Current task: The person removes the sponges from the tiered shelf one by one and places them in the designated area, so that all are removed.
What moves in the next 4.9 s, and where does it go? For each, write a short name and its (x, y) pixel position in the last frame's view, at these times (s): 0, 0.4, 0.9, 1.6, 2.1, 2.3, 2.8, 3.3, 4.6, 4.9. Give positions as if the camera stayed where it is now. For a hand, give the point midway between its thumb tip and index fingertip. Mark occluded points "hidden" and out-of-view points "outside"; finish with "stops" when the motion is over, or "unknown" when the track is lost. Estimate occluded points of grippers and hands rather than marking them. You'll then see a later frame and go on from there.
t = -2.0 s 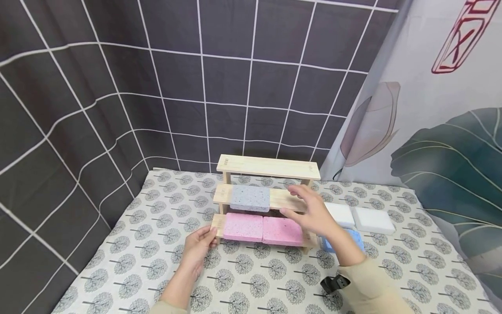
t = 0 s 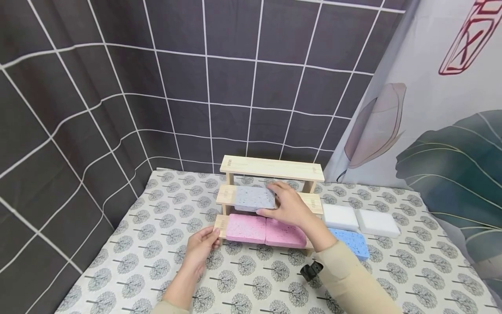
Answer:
gray speckled sponge: (255, 198) (262, 198) (275, 201) (289, 203) (302, 205) (309, 205) (323, 208) (339, 215) (380, 235) (387, 240)
right hand: (265, 198) (272, 199) (284, 201) (299, 202) (312, 206) (320, 206) (335, 211) (350, 217) (393, 240) (401, 244)

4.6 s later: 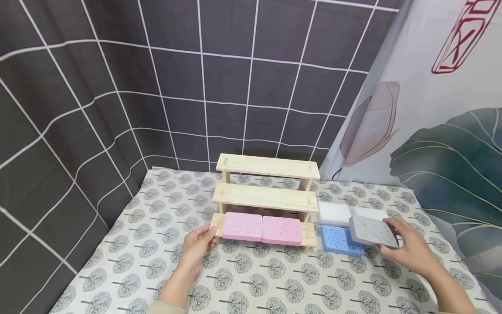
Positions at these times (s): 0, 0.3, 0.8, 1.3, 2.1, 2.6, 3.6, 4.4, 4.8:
gray speckled sponge: (374, 232) (381, 237) (386, 245) stops
right hand: (387, 236) (394, 240) (401, 247) (398, 250) (405, 244) (394, 226) (352, 218) (327, 220) (317, 223)

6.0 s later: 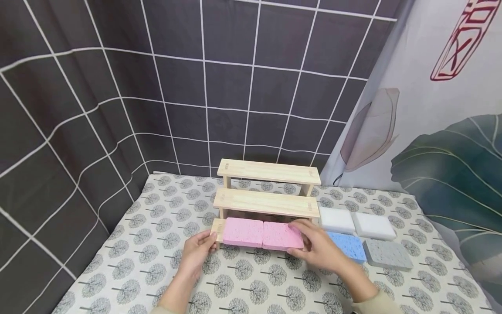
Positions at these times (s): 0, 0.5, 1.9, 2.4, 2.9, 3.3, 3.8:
pink sponge: (283, 236) (284, 238) (312, 239) (323, 241) (335, 246) (345, 251) (352, 260)
right hand: (292, 238) (292, 241) (320, 244) (332, 246) (344, 252) (354, 258) (362, 266)

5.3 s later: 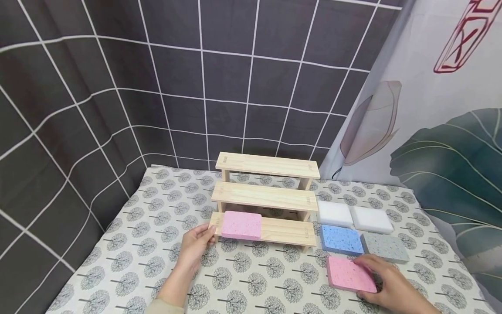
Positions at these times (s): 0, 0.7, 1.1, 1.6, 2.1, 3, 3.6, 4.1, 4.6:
right hand: (357, 281) (350, 255) (336, 244) (320, 235) (302, 231) (275, 232) (263, 232) (254, 227) (255, 228)

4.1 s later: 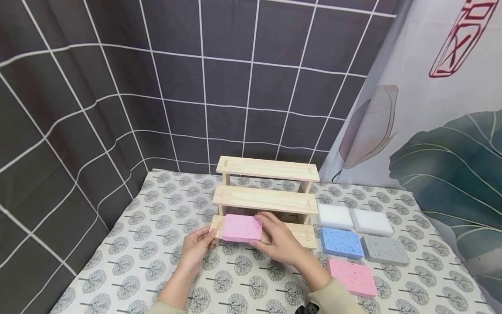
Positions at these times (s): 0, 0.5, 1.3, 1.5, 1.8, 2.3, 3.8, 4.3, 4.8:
light pink sponge: (242, 228) (244, 229) (252, 233) (256, 234) (264, 234) (271, 230) (319, 232) (331, 239) (345, 245)
right hand: (255, 230) (256, 230) (265, 233) (270, 235) (278, 235) (286, 232) (333, 235) (345, 243) (360, 250)

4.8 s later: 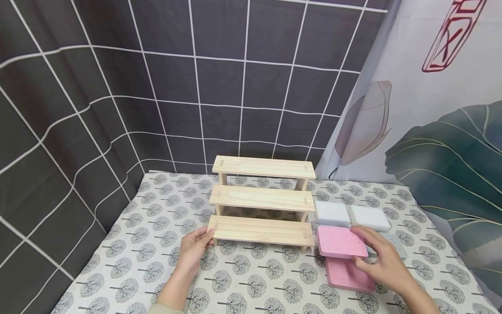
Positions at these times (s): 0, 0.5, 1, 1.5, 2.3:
light pink sponge: (342, 242) (357, 249) (372, 257) (384, 263) (399, 276)
right hand: (357, 246) (373, 253) (386, 261) (396, 268) (412, 280)

